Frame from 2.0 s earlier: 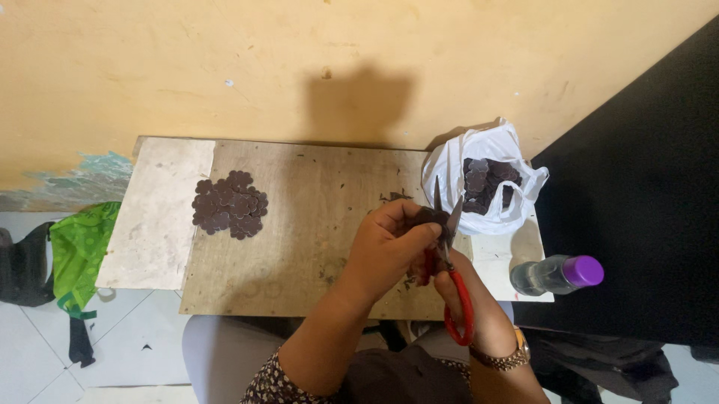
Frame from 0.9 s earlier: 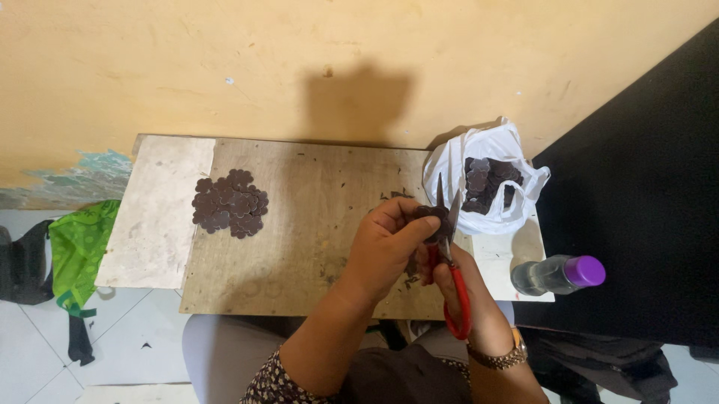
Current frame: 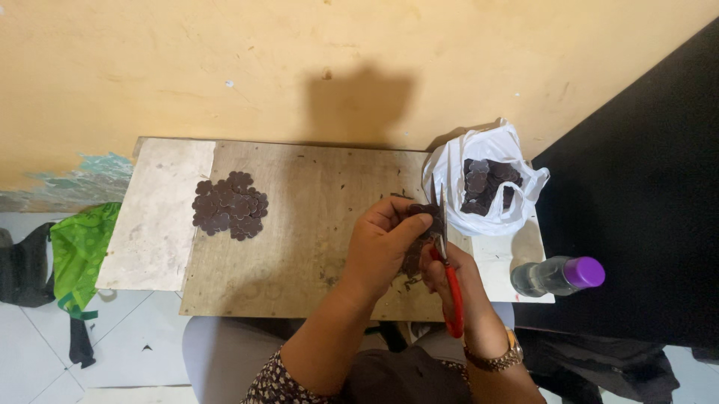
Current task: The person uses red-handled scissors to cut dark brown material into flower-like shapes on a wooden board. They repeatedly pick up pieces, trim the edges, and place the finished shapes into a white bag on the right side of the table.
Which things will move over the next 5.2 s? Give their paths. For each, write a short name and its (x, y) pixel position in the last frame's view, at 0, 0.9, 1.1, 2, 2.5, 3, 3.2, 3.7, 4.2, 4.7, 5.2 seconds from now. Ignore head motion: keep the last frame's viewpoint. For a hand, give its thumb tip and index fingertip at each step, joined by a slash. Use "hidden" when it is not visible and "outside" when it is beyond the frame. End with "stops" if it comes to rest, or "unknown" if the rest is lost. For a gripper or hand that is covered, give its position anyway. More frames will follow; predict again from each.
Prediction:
dark brown flower-shaped piece: (424, 219) (415, 213) (416, 216) (410, 217) (402, 214) (399, 210) (400, 208) (408, 211) stops
left hand: (424, 217)/(422, 216) (414, 210)/(413, 211) (416, 212)/(415, 213) (412, 214)/(413, 217) (408, 211)/(410, 213) (406, 206)/(410, 206) (407, 205)/(410, 205) (416, 212)/(417, 215) (418, 212)/(419, 214) (418, 212)/(419, 210) (416, 216)/(415, 206)

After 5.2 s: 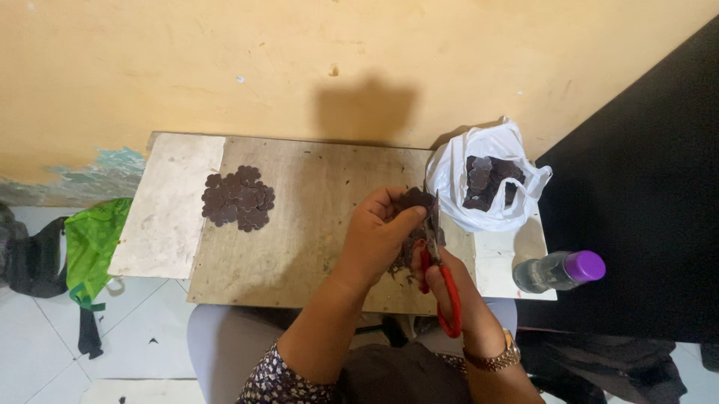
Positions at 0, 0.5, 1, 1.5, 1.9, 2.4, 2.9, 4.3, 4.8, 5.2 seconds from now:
red-handled scissors: (437, 257) (443, 264) (444, 264) (443, 261) (443, 262) (458, 262) stops
dark brown flower-shaped piece: (416, 204) (417, 215) (420, 214) (418, 213) (421, 214) (445, 220) stops
left hand: (419, 210)/(418, 201) (422, 222)/(416, 204) (425, 223)/(416, 202) (422, 222)/(410, 202) (422, 222)/(412, 201) (443, 226)/(441, 223) (446, 225)/(443, 220) (444, 224)/(442, 225) stops
right hand: (430, 266)/(415, 268) (429, 278)/(423, 271) (431, 275)/(420, 272) (431, 272)/(424, 274) (434, 273)/(427, 275) (460, 271)/(427, 264) (457, 270)/(429, 268) (457, 274)/(435, 276) (457, 272)/(433, 274) (462, 271)/(426, 272)

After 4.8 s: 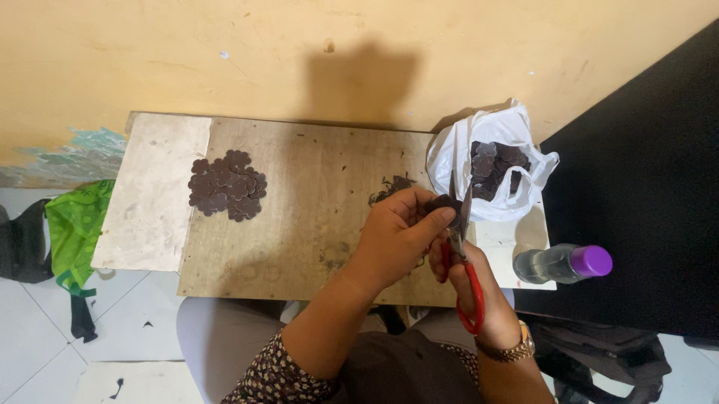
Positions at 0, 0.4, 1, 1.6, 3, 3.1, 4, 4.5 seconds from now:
dark brown flower-shaped piece: (446, 210) (448, 213) (449, 215) (449, 212) (433, 211) (432, 210) (428, 214) (426, 215)
left hand: (448, 212)/(446, 214) (449, 213)/(449, 214) (446, 215)/(450, 215) (448, 212)/(448, 211) (435, 205)/(437, 206) (434, 205)/(436, 206) (433, 212)/(437, 212) (435, 217)/(434, 219)
right hand: (461, 265)/(434, 264) (467, 265)/(426, 262) (464, 274)/(430, 244) (459, 260)/(433, 258) (441, 252)/(431, 260) (439, 252)/(430, 260) (445, 257)/(428, 268) (444, 266)/(428, 270)

